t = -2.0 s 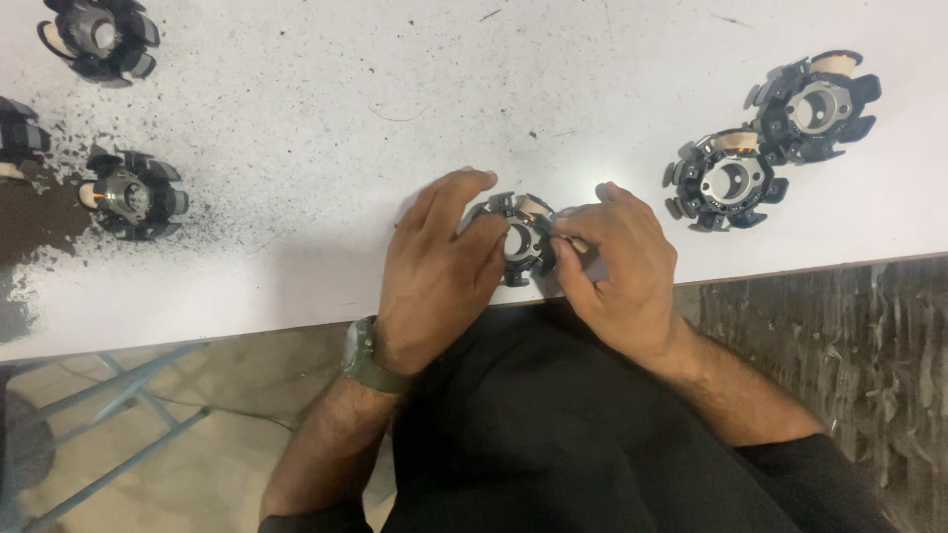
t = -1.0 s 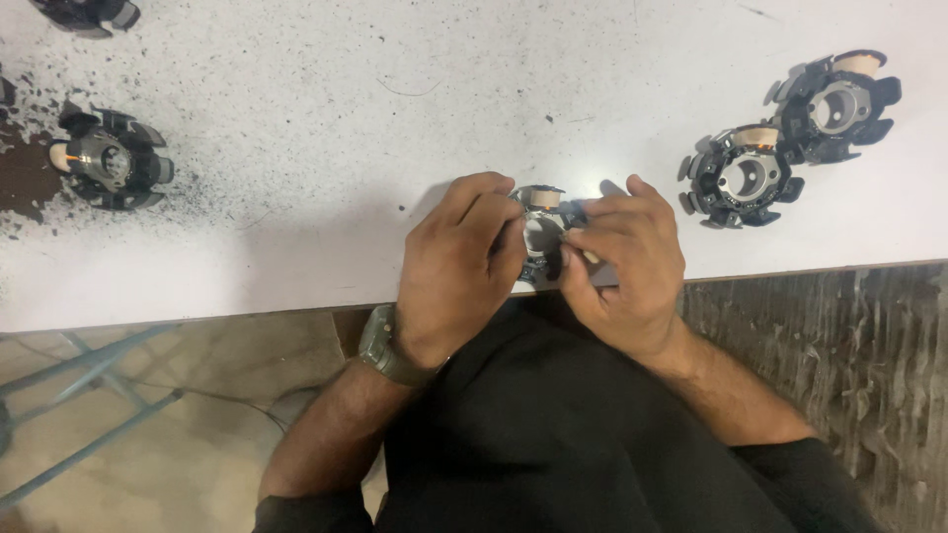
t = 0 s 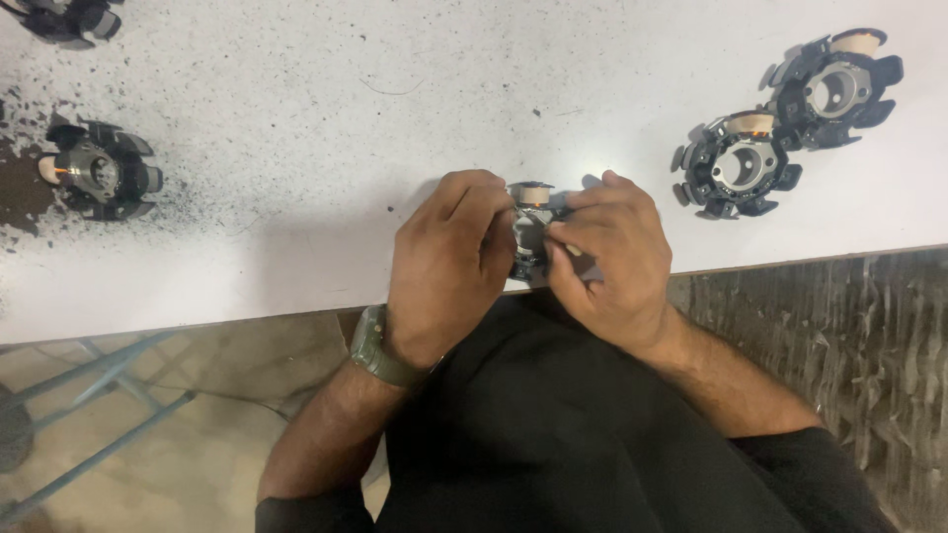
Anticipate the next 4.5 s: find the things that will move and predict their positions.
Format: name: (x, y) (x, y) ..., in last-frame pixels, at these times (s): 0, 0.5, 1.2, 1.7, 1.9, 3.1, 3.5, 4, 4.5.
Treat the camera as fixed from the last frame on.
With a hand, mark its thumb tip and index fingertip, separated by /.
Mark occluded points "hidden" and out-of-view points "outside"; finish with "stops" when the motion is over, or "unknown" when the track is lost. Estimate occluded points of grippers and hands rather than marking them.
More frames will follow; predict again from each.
black stator with beige coil: (532, 231) (533, 234) (697, 171) (724, 163) (732, 164) stops
black stator with beige coil: (99, 172) (99, 172) (144, 162) (524, 244) (525, 239) (528, 240) (525, 239) (524, 244) (524, 250)
small blade with yellow taped handle: (564, 241) (559, 238) (733, 162) (776, 158) (665, 263) (575, 261) (555, 242) (581, 240) (578, 238)
left hand: (505, 215)/(502, 201) (506, 231)/(496, 224) (204, 167)/(47, 123) (552, 290)/(534, 191) (540, 261)/(537, 228) (531, 241)/(518, 238) (526, 243)/(521, 233) (519, 237)/(504, 219) (502, 237)/(500, 220)
right hand: (553, 240)/(561, 229) (549, 237)/(556, 226) (746, 191)/(752, 177) (781, 177)/(805, 171) (666, 265)/(686, 259) (561, 261)/(570, 247) (561, 256)/(559, 248) (573, 234)/(584, 223) (566, 237)/(576, 224)

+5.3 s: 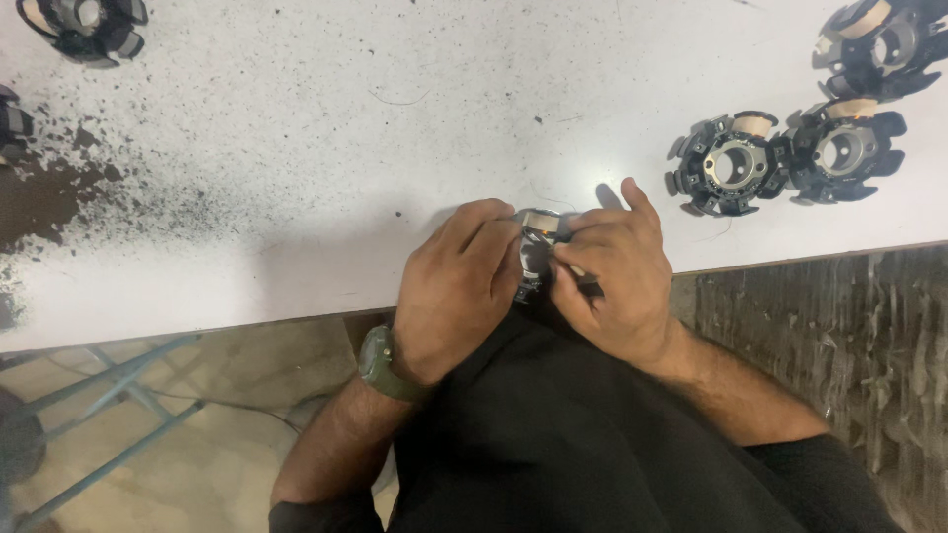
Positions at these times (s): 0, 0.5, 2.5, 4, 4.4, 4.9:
black stator with beige coil: (539, 255) (539, 252) (663, 68) stops
black stator with beige coil: (84, 19) (84, 19) hidden (548, 43) (597, 151) (583, 212)
small blade with yellow taped handle: (567, 262) (561, 248) (645, 197) (725, 142) (724, 166) (631, 239)
left hand: (515, 247)/(513, 229) (519, 262)/(517, 252) unknown
right hand: (557, 264)/(564, 254) (558, 259)/(567, 249) (647, 203)/(656, 194) (719, 146)/(741, 134) (717, 168)/(741, 158) (634, 244)/(654, 234)

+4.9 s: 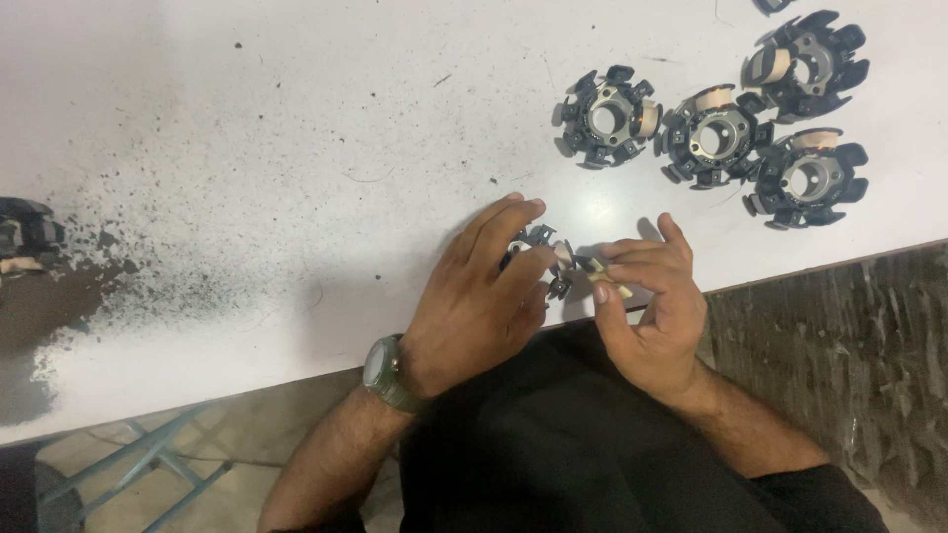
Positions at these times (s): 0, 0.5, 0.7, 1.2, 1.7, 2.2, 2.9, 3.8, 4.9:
black stator with beige coil: (535, 264) (536, 274) (536, 277) (537, 273) (538, 277) (535, 275) (536, 278) (535, 277) (541, 287)
small blade with yellow taped handle: (600, 275) (587, 291) (587, 297) (583, 293) (592, 295) (585, 298) (581, 298) (580, 291) (581, 272)
left hand: (535, 284)/(547, 253) (534, 279)/(531, 265) (532, 275)/(530, 264) (544, 268)/(537, 258) (545, 271)/(536, 263) (532, 284)/(528, 266) (537, 288)/(538, 272) (543, 274)/(534, 261) (523, 281)/(529, 263)
right hand: (604, 280)/(619, 270) (580, 291)/(591, 284) (575, 289)/(581, 282) (573, 290)/(580, 279) (581, 289)/(592, 284) (577, 292)/(583, 286) (569, 294)/(575, 283) (574, 292)/(581, 287) (574, 272)/(583, 262)

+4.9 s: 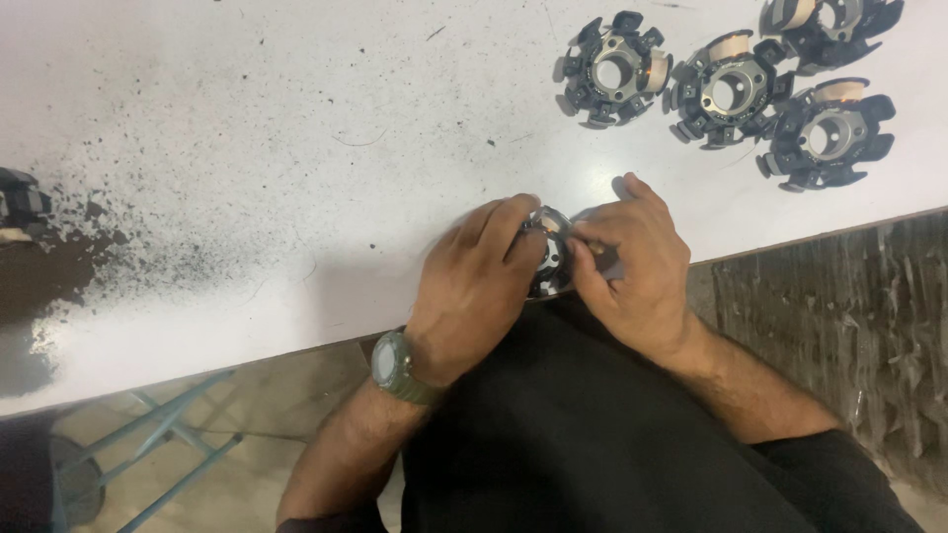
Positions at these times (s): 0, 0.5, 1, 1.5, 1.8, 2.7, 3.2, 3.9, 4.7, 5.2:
black stator with beige coil: (539, 253) (552, 253) (557, 251) (676, 147) (664, 137) stops
black stator with beige coil: (19, 206) (19, 206) (19, 206) (19, 206) (135, 199) (481, 248) (481, 251) (486, 251) (484, 254) (484, 259)
small blade with yellow taped handle: (584, 240) (583, 262) (573, 244) (634, 197) (647, 192) (616, 192) (533, 258) (531, 261) (551, 252) (533, 248)
left hand: (523, 250)/(528, 231) (524, 240)/(518, 228) (531, 252)/(522, 234) (50, 173)/outside (158, 211)/outside (527, 275)/(462, 184) (486, 251)/(473, 239) (495, 250)/(482, 241) (472, 253)/(450, 228) (464, 257)/(470, 241)
right hand: (576, 240)/(586, 229) (571, 259)/(579, 252) (571, 262)/(576, 250) (648, 213)/(660, 209) (646, 200)/(659, 198) (623, 206)/(625, 196) (527, 264)/(533, 254) (522, 263)/(520, 245) (535, 251)/(540, 237) (523, 251)/(523, 236)

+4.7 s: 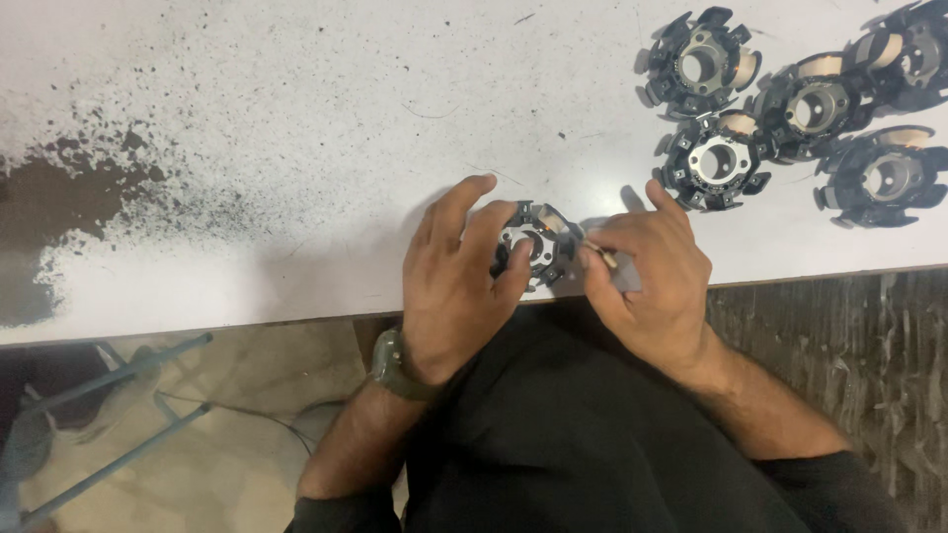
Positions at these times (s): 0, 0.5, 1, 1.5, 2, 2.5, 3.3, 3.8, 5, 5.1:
black stator with beige coil: (812, 108) (812, 108) (812, 108) (812, 108) (812, 108) (812, 108) outside outside hidden hidden
black stator with beige coil: (884, 176) (884, 176) (884, 176) (884, 176) (884, 176) (884, 176) (920, 172) outside hidden hidden
black stator with beige coil: (907, 56) (907, 56) (907, 56) (907, 56) (907, 56) (907, 56) (907, 56) outside hidden hidden
black stator with beige coil: (699, 64) (699, 64) (699, 64) (699, 64) (699, 64) (699, 64) (746, 86) (888, 131) hidden hidden
black stator with beige coil: (714, 161) (714, 161) (714, 161) (714, 161) (714, 161) (714, 161) (714, 161) (878, 151) hidden hidden
black stator with beige coil: (533, 246) (530, 250) (542, 252) (541, 253) (539, 253) (552, 259) (775, 66) (912, 112) hidden hidden
small blade with yellow taped handle: (600, 253) (579, 247) (565, 253) (567, 252) (555, 246) (603, 197) hidden hidden (603, 32) (446, 192)
left hand: (518, 243)/(502, 215) (508, 247)/(519, 231) (518, 244)/(515, 225) (521, 246)/(516, 229) (521, 260)/(513, 244) (572, 300)/(549, 185) (763, 149)/outside (873, 188)/outside (486, 330)/(511, 258) (268, 200)/(207, 131)
right hand: (582, 250)/(593, 236) (567, 249)/(573, 234) (558, 262)/(563, 247) (560, 259)/(567, 248) (553, 262)/(556, 252) (618, 228)/(645, 200) (821, 194)/(900, 167) outside (593, 43)/(602, 17) (435, 221)/(430, 202)

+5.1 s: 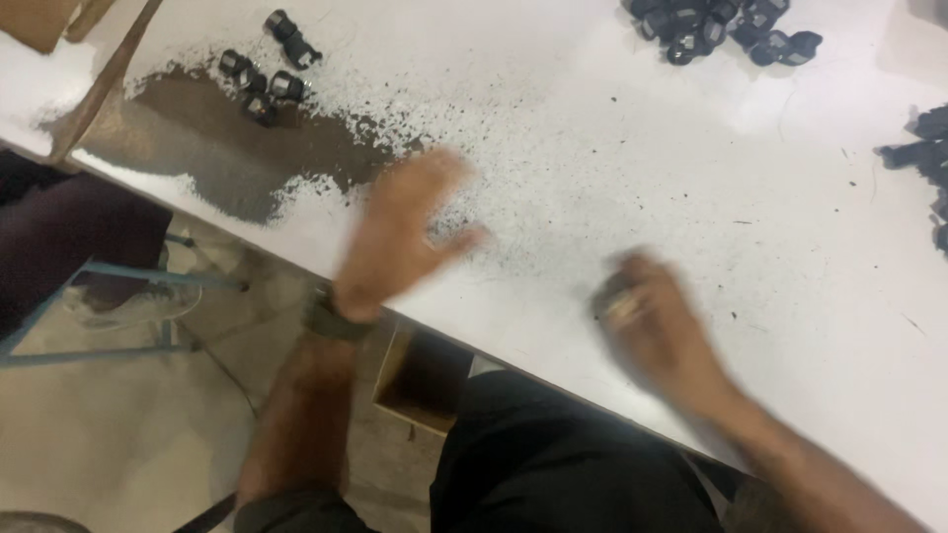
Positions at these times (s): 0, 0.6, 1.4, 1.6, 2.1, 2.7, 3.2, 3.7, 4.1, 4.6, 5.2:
small blade with yellow taped handle: (622, 305) (744, 392) (795, 432) (778, 422) (731, 405) (700, 464) (698, 453) (684, 461) (689, 440) (725, 414) (718, 414)
bunch of small black coil bobbins: (268, 71) (476, 122) (710, 302) (694, 307) stops
small black coil bobbin: hidden hidden (691, 357) (696, 375) (708, 420) (696, 417) (698, 421) (693, 419) (694, 417) (699, 420) (700, 424)
left hand: (482, 235)/(473, 168) (508, 161)/(515, 122) (680, 370)/(702, 349) (655, 413)/(681, 394) (688, 433)/(721, 418) (670, 431)/(677, 424) (676, 441)/(686, 433) (673, 426)/(671, 420) (667, 425)/(676, 415) (677, 412)/(693, 396) (699, 428)/(704, 411)
right hand: (597, 321)/(607, 306) (733, 396)/(737, 393) (781, 439)/(813, 436) (769, 445)/(768, 434) (688, 442)/(721, 414) (687, 464)/(710, 462) (688, 456)/(703, 453) (674, 466)/(693, 463) (684, 459)/(693, 453) (682, 440)/(710, 417) (674, 444)/(705, 421)

